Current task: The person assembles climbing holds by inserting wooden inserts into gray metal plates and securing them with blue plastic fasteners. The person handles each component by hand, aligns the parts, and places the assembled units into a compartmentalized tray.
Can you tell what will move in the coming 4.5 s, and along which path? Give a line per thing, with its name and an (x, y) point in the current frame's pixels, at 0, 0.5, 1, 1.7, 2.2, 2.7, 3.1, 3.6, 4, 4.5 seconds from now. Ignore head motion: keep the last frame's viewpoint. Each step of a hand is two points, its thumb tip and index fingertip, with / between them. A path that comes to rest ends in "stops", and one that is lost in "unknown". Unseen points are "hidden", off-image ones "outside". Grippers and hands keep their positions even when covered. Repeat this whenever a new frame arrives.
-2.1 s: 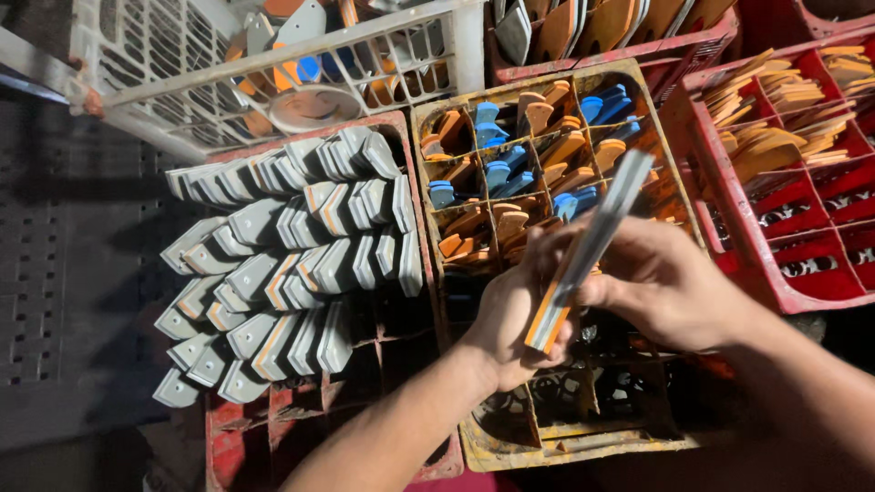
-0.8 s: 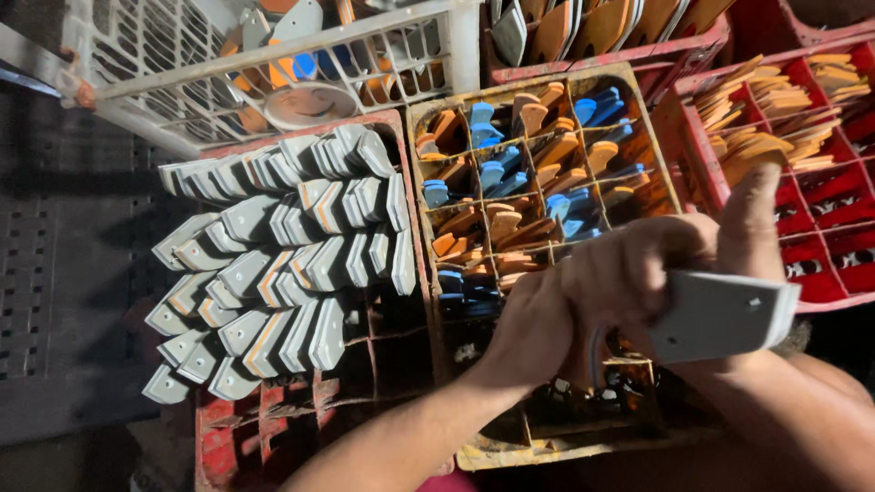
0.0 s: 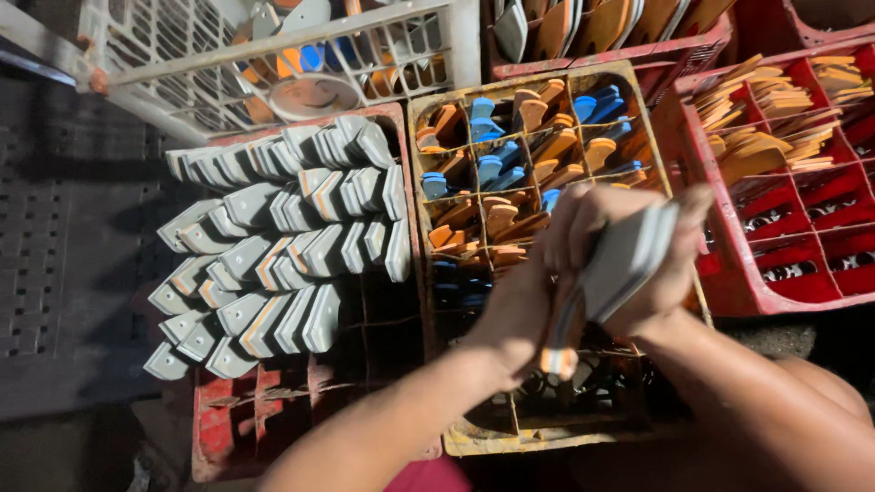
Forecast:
gray plate stack with orange sides: (602, 280) hidden hidden hidden hidden hidden hidden (298, 46) stops
gray curved plate stack: (321, 318) (321, 318) (321, 318) (329, 330) (547, 301) (521, 226) (536, 242) (523, 252) (525, 260) (525, 225)
right hand: (720, 208)/(584, 257) (670, 189)/(667, 185) (647, 231)/(651, 220) (637, 236)/(641, 215) (591, 360)/(571, 236) (597, 272)/(571, 249) (605, 252)/(581, 254) (608, 235)/(608, 205) (580, 270)/(553, 241) (590, 277)/(593, 260)

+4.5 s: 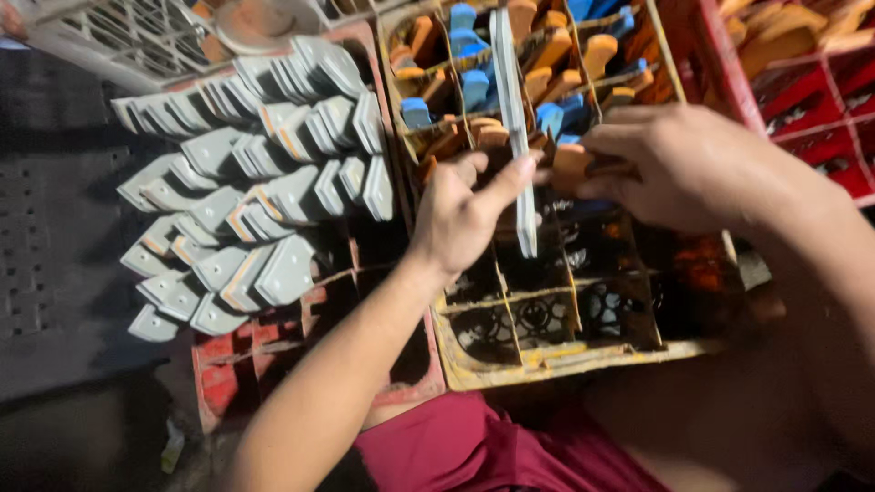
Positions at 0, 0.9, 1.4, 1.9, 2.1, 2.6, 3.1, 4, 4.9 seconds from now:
gray curved plate stack: (515, 130) (476, 116) (531, 68) (535, 107) (532, 115) (532, 114) (530, 115) (537, 107) (541, 111)
orange curved insert: (571, 167) (634, 108) (580, 123) (558, 148) (555, 160) stops
left hand: (526, 165)/(530, 173) (500, 150)/(512, 156) (525, 131)/(525, 122) (539, 152)/(555, 140) (538, 155)/(555, 147) (534, 143)/(549, 142) (533, 140)/(547, 146) (541, 149)/(544, 151) (550, 159)/(553, 137)
right hand: (591, 183)/(595, 163) (640, 74)/(650, 45) (576, 114)/(569, 81) (556, 140)/(550, 100) (557, 142)/(552, 112) (556, 142)/(549, 120) (552, 142)/(546, 120) (554, 133)/(547, 115) (557, 144)/(546, 118)

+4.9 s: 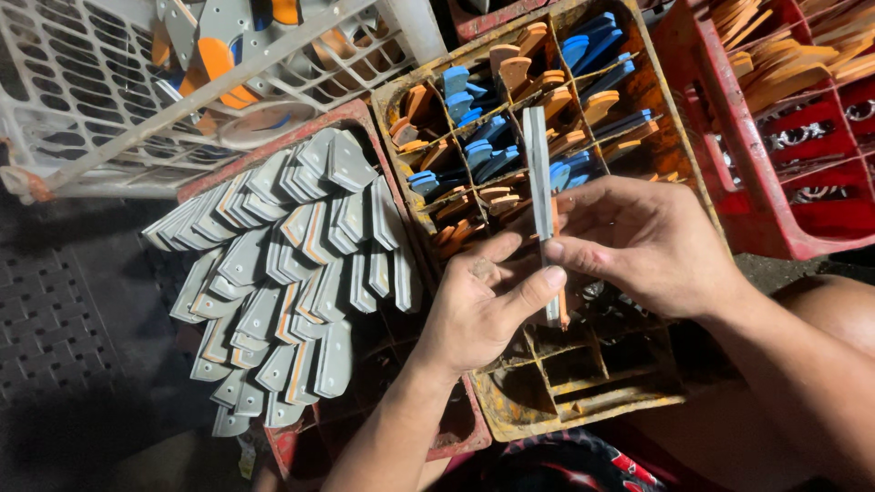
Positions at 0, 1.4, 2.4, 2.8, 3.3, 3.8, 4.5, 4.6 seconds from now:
gray curved plate stack: (543, 212) (564, 221) (581, 189) (587, 194) (586, 174) (768, 83) (616, 206) (628, 197)
orange curved insert: (559, 264) (597, 290) (576, 260) (569, 268) (562, 240) (575, 259) (597, 291) (597, 281)
orange curved insert: hidden hidden hidden hidden hidden hidden (562, 265) (559, 244)
left hand: (556, 281)/(557, 233) (568, 330)/(574, 308) (581, 341)/(536, 255) (563, 305)/(545, 299) (561, 277)/(532, 295) (572, 244)/(583, 216) (563, 266)/(535, 231) (574, 284)/(536, 235)
right hand: (562, 252)/(548, 215) (590, 280)/(596, 250) (623, 242)/(627, 195) (608, 235)/(572, 202) (579, 223)/(563, 177) (771, 89)/(756, 32) (583, 252)/(575, 224) (585, 243)/(581, 210)

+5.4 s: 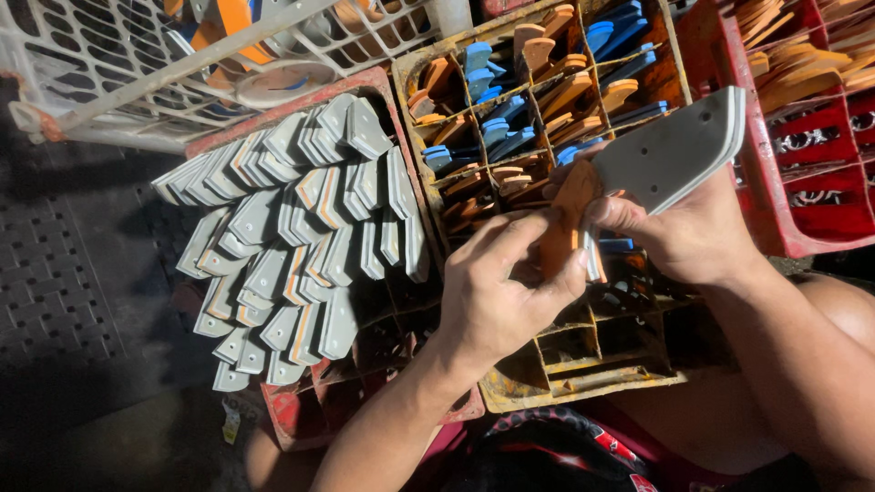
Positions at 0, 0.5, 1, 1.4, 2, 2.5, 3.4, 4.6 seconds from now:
gray curved plate stack: (643, 171) (634, 173) (621, 174) (622, 176) (604, 178) (559, 182) (618, 188) (649, 190)
orange curved insert: (600, 257) (596, 258) (591, 261) (590, 262) (579, 239) (570, 220) hidden (610, 279)
orange curved insert: (569, 219) (568, 220) (565, 216) (564, 217) (564, 223) (564, 226) (563, 230) (580, 252)
left hand: (581, 258)/(554, 215) (581, 257)/(561, 216) (579, 255)/(564, 223) (579, 257)/(564, 220) (600, 282)/(562, 225) (539, 249)/(536, 218) (584, 268)/(587, 246) (570, 269)/(589, 230)
right hand: (593, 215)/(593, 158) (587, 215)/(585, 176) (581, 213)/(580, 195) (580, 217)/(573, 191) (573, 204)/(577, 172) (581, 219)/(580, 178) (575, 232)/(559, 198) (600, 244)/(572, 214)

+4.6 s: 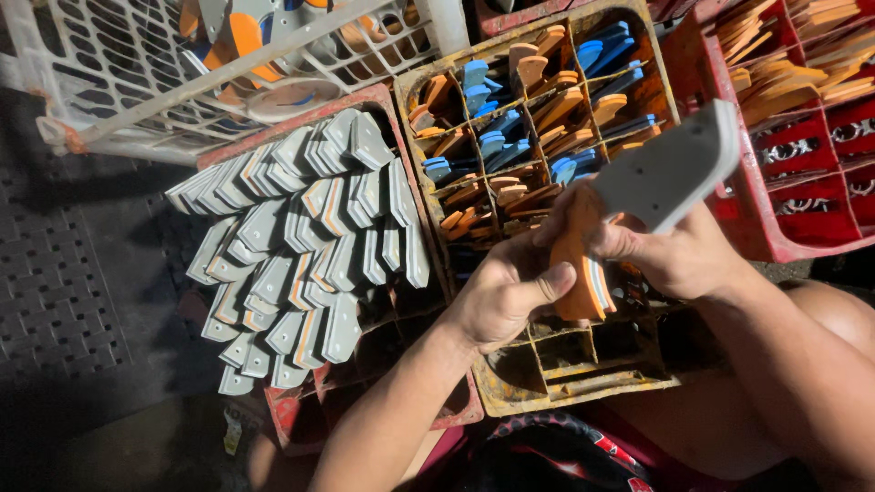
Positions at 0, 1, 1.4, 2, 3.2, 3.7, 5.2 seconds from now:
gray curved plate stack: (643, 198) (565, 308) (563, 292) (597, 289) (187, 35) hidden hidden
orange curved insert: (606, 283) (586, 361) (584, 347) (589, 347) hidden hidden hidden
orange curved insert: (577, 257) (567, 363) (567, 350) (571, 327) hidden hidden hidden
gray curved plate stack: (340, 328) (340, 328) (340, 328) (340, 328) (340, 328) (340, 328) (377, 446)
left hand: (567, 273)/(586, 236) (560, 262)/(601, 287) (554, 255)/(599, 289) (571, 269)/(593, 283) outside/(95, 18) (295, 387)/(262, 366) (451, 463)/(409, 421)
right hand: (596, 248)/(569, 220) (633, 298)/(591, 285) (577, 289)/(580, 269) (668, 233)/(578, 276) (672, 208)/(692, 206) (618, 226)/(636, 218) (604, 353)/(587, 268)

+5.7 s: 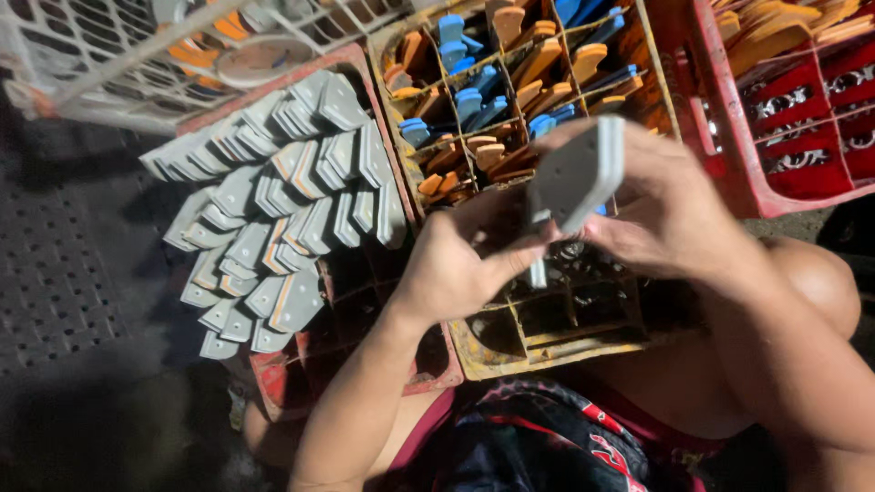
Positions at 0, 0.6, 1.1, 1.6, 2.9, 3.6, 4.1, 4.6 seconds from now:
gray curved plate stack: (570, 191) (491, 155) (481, 162) (488, 178) (496, 188) (503, 187) (478, 185) (478, 182)
blue curved insert: hidden hidden hidden (562, 182) (531, 230) (531, 235) (518, 228) (514, 229)
left hand: (543, 247)/(540, 201) (499, 205)/(493, 215) (483, 203)/(507, 199) (496, 215)/(508, 191) (511, 225)/(527, 211) (521, 236)/(531, 220) (520, 235)/(526, 222) (517, 228)/(525, 211)
right hand: (570, 225)/(559, 166) (592, 212)/(587, 195) (586, 203)/(576, 185) (604, 179)/(605, 158) (538, 222)/(530, 189) (538, 222)/(528, 193) (538, 263)/(521, 149) (535, 294)/(514, 166)

